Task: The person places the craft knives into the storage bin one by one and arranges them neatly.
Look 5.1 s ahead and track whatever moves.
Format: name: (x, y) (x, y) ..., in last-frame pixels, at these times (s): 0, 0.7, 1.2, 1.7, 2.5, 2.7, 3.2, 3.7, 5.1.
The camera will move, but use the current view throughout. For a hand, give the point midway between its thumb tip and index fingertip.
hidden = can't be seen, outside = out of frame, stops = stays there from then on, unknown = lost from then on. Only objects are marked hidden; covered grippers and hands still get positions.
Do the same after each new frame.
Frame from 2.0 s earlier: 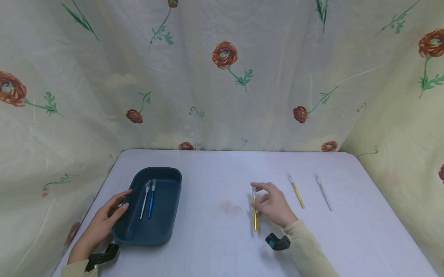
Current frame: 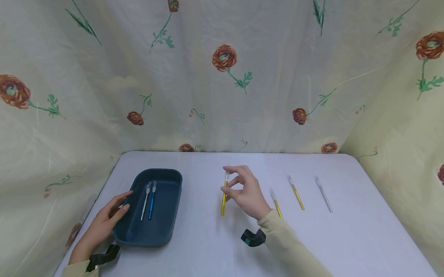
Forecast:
gold craft knife: (225, 193) (200, 195) (189, 192) (177, 190) (160, 194) (156, 198) (154, 202) (148, 203) (143, 205)
right hand: (227, 176) (204, 178) (193, 175) (183, 173) (167, 180) (163, 182) (161, 187) (157, 188) (152, 190)

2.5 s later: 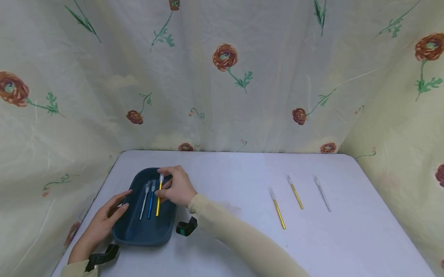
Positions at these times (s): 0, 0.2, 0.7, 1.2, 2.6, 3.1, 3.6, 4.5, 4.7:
gold craft knife: (160, 194) (155, 197) (153, 202) (147, 203) (143, 205) (143, 205) (144, 205) (150, 203) (150, 203)
right hand: (166, 179) (163, 181) (160, 186) (156, 187) (151, 189) (151, 189) (151, 186) (148, 174) (154, 171)

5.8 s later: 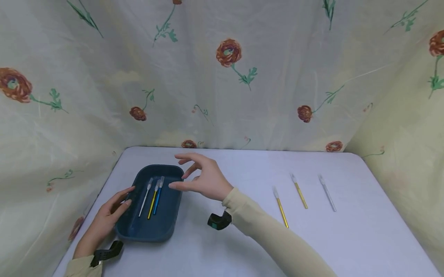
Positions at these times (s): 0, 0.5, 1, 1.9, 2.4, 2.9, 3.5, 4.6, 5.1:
right hand: (182, 167) (210, 170) (244, 175) (274, 185) (278, 191) (278, 194) stops

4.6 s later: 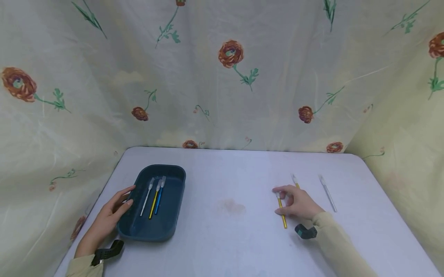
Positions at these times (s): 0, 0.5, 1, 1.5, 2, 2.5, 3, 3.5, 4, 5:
gold craft knife: (282, 209) (284, 207) (284, 207) (284, 207) (286, 206) (285, 200) (281, 197) (273, 192) (261, 187) (232, 179)
right hand: (276, 197) (277, 196) (278, 195) (280, 194) (281, 191) (283, 186) (278, 183) (272, 178) (262, 174) (235, 166)

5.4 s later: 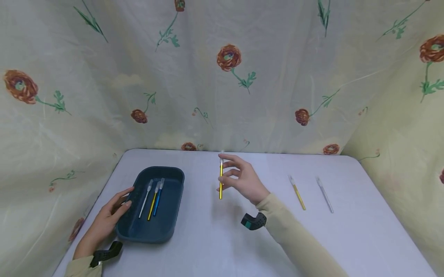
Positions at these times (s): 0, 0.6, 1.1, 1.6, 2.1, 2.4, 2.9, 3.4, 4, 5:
gold craft knife: (221, 176) (199, 175) (185, 179) (175, 179) (168, 183) (163, 184) (156, 190) (152, 194) (149, 194) (148, 199)
right hand: (224, 165) (203, 165) (190, 166) (180, 169) (174, 172) (169, 173) (162, 179) (160, 181) (158, 182) (157, 185)

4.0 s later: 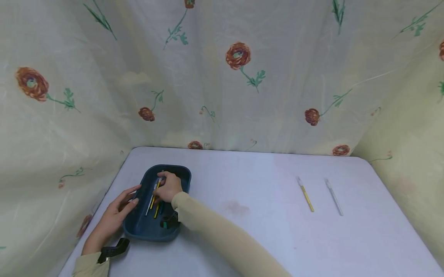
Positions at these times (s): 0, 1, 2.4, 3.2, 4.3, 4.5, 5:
right hand: (165, 180) (163, 183) (163, 171) (189, 165) (231, 173) (241, 173) (265, 174)

